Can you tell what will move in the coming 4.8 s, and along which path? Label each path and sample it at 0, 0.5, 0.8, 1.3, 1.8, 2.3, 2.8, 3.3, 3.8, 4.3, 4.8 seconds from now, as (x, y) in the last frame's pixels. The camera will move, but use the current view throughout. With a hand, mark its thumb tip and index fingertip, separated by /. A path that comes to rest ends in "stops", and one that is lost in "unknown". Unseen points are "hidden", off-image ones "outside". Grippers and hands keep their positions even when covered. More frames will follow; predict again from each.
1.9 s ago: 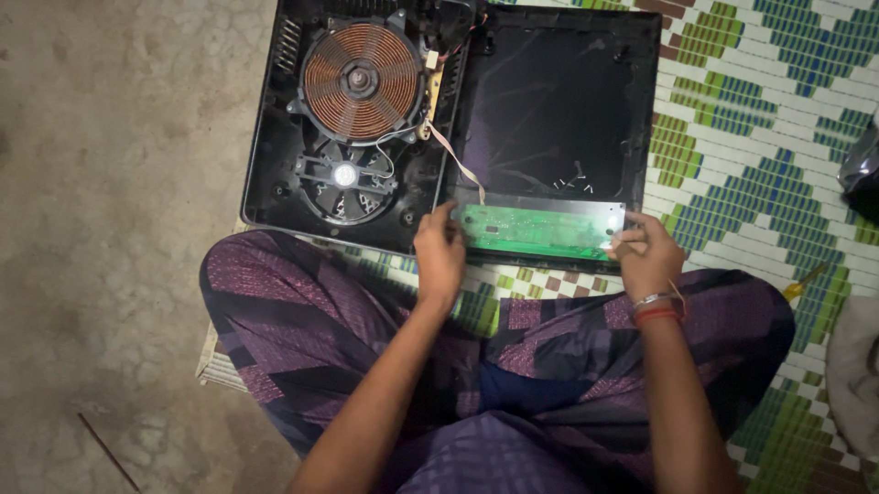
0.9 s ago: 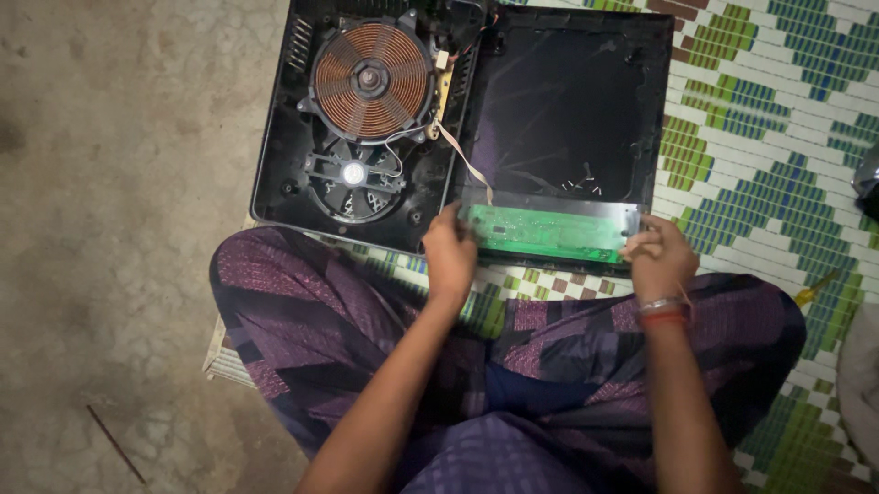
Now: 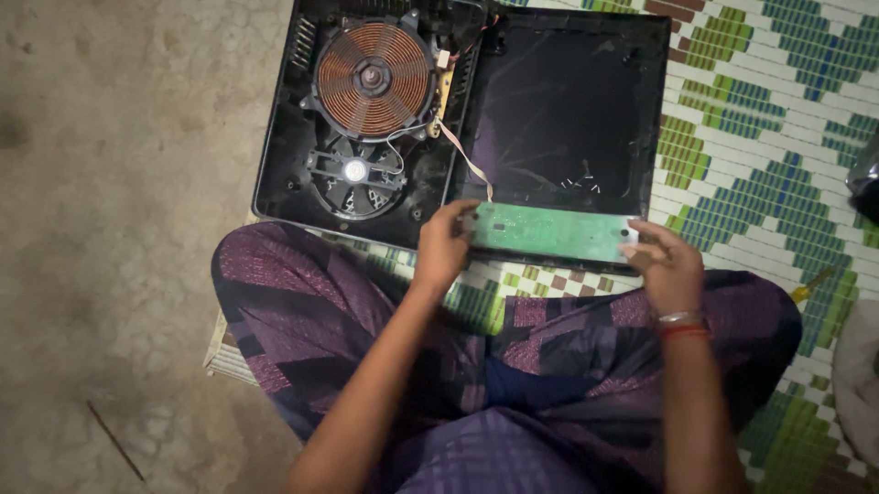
small silver screw: (596, 189) (596, 189) (596, 189) (596, 189) (596, 189) (596, 189) (596, 189) (596, 189) (596, 189) (614, 193) (638, 217)
left hand: (468, 235)/(474, 201) (466, 238)/(469, 205) (463, 239)/(467, 206) (475, 244)/(477, 209) (537, 286)/(528, 239) (540, 298)/(528, 239) (548, 308)/(545, 238) (551, 297)/(544, 240) stops
right hand: (623, 252)/(632, 223) (619, 251)/(627, 224) (615, 251)/(625, 227) (609, 250)/(622, 226) (609, 249)/(625, 223) (607, 251)/(625, 223) (601, 252)/(622, 224) (607, 201)/(614, 192) (607, 191)/(608, 190) (619, 192)/(625, 186) (649, 225)/(646, 213)

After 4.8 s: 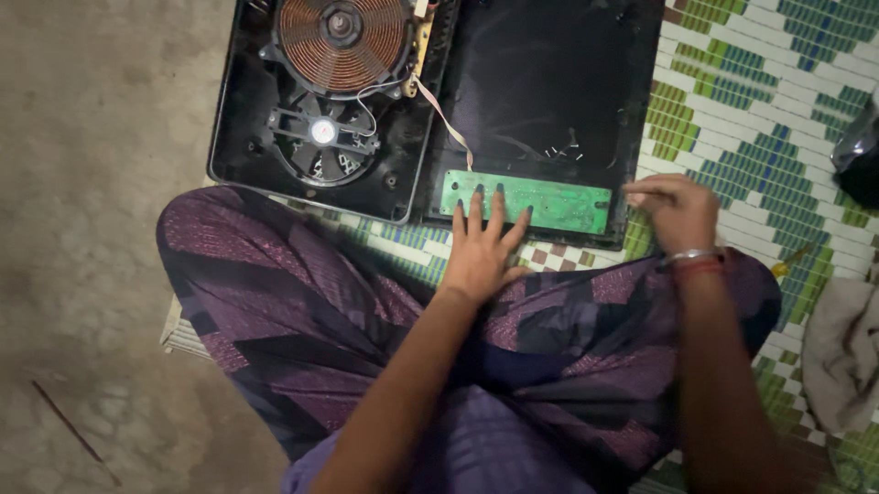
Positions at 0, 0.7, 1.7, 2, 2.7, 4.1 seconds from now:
small silver screw: (624, 189) (614, 182) (601, 165) (600, 169) (601, 172) (594, 177)
left hand: (529, 273)/(528, 208) (534, 279)/(543, 208) (562, 241)/(562, 187) (562, 246)/(565, 190) stops
right hand: (633, 197)/(631, 184) (629, 187)/(620, 178) (615, 183)/(607, 165) (613, 186)/(606, 171) (612, 184)/(612, 170) (609, 181)/(615, 163)

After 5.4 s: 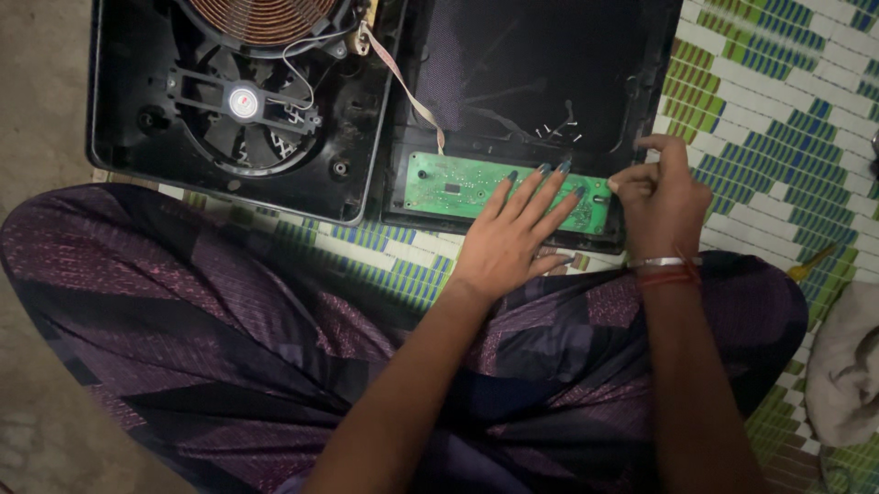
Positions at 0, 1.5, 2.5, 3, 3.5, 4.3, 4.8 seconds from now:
small silver screw: hidden hidden (588, 138) (588, 138) (574, 128) (555, 222) (536, 214)
left hand: (564, 264)/(574, 192) (596, 167)/(608, 164) (505, 195)/(521, 167) (410, 224)/(407, 179) (410, 233)/(429, 187) (436, 257)/(459, 211) (438, 253)/(458, 214)
right hand: (619, 176)/(640, 147) (608, 193)/(643, 164) (623, 183)/(644, 163) (609, 163)/(618, 155) (582, 123)/(590, 118) (565, 215)/(569, 205) (549, 209)/(551, 202)

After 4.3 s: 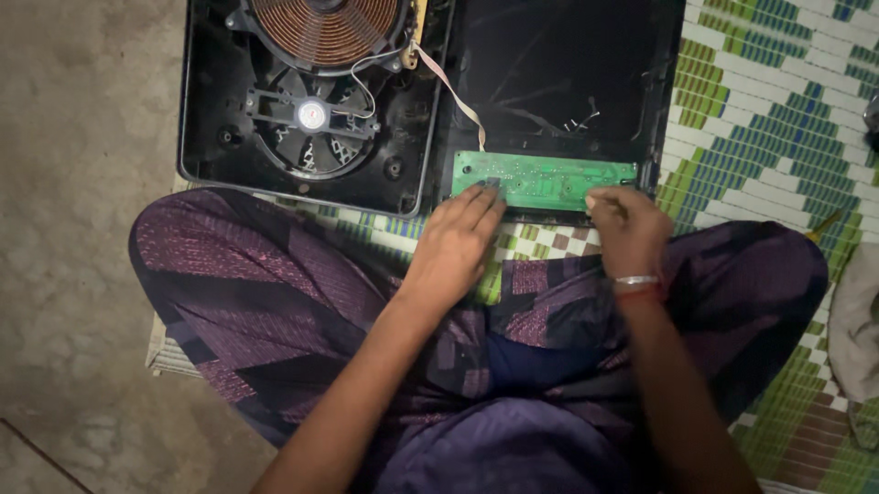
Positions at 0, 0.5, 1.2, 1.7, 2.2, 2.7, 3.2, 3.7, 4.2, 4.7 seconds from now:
small silver screw: (589, 202) (571, 196) stops
small silver screw: hidden hidden hidden hidden hidden hidden hidden (599, 120) (598, 121) (504, 232)
left hand: (480, 245)/(500, 200) (483, 240)/(500, 203) (486, 238)/(499, 202) (486, 238)/(499, 203) (488, 235)/(498, 202) (486, 236)/(499, 201) (484, 238)/(498, 200) (480, 241)/(495, 196) (479, 227)/(489, 184) (495, 229)/(503, 225)
right hand: (592, 200)/(595, 192) (577, 197)/(578, 191) (578, 202)/(573, 190) (574, 197)/(574, 183) (579, 194)/(579, 183) (576, 196)/(574, 190) (580, 198)/(580, 189) (614, 127)/(619, 113) (603, 124)/(609, 114) (509, 242)/(512, 226)

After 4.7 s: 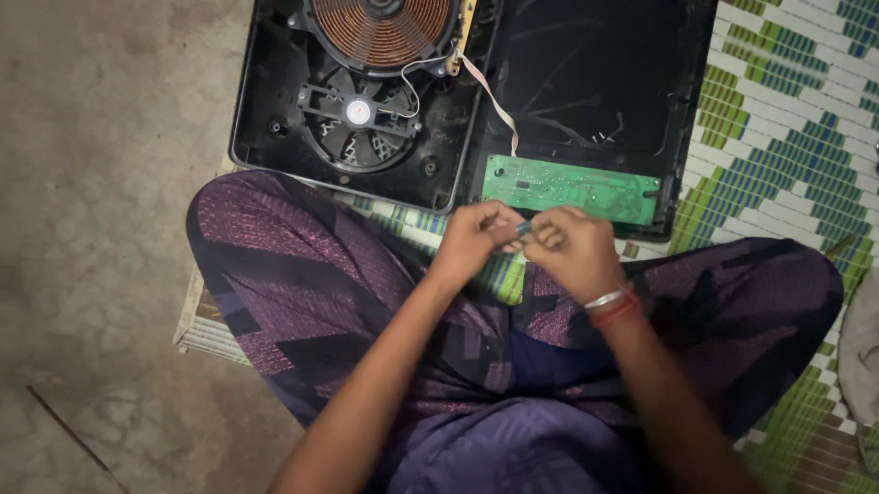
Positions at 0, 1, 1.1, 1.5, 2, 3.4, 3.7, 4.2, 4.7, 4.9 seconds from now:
small silver screw: (525, 231) (517, 230) (541, 215) (551, 193) (549, 193) hidden hidden hidden hidden hidden
small silver screw: hidden hidden hidden (607, 141) (607, 141) (607, 141) (608, 135) (621, 143) (586, 209) (564, 188)
left hand: (515, 227)/(524, 225) (508, 225)/(508, 210) (503, 226)/(509, 207) (523, 246)/(532, 206) (527, 258)/(527, 209) (529, 248)/(524, 198) (529, 247)/(524, 196) (527, 242)/(522, 199) (437, 190)/(429, 149) (407, 169)/(401, 122)
right hand: (530, 240)/(533, 224) (532, 229)/(533, 223) (548, 217)/(549, 213) (557, 197)/(557, 188) (554, 196)/(555, 190) (620, 146)/(624, 134) (614, 133)/(613, 128) (627, 137)/(633, 126) (588, 214)/(585, 206) (563, 197)/(564, 187)

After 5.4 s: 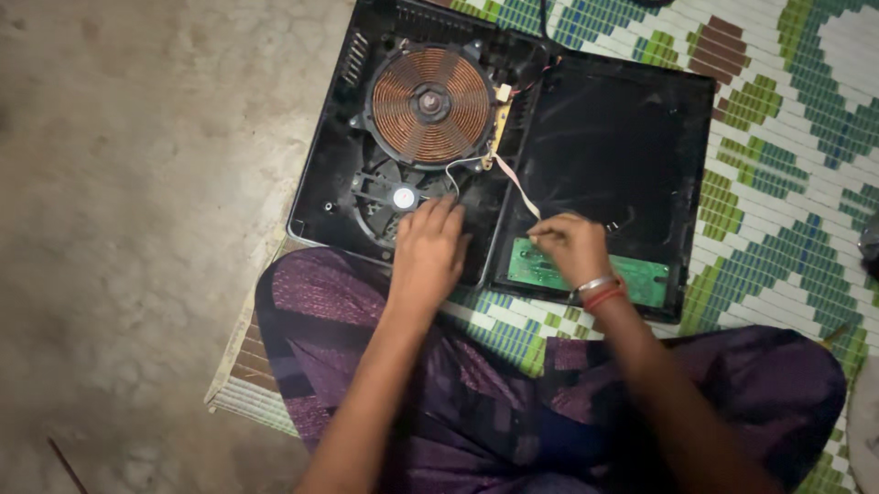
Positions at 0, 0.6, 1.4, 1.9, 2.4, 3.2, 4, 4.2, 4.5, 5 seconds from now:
small silver screw: hidden hidden hidden hidden (615, 221) (615, 221) (596, 249) (545, 272) (521, 264) (511, 265)
right hand: (537, 236)/(534, 231) (531, 232)/(531, 225) (519, 230)/(519, 218) (521, 232)/(520, 217) (519, 230)/(520, 213) (636, 216)/(640, 210) (603, 248)/(602, 243) (552, 273)/(550, 265) (528, 271)/(524, 263) (516, 267)/(519, 253)

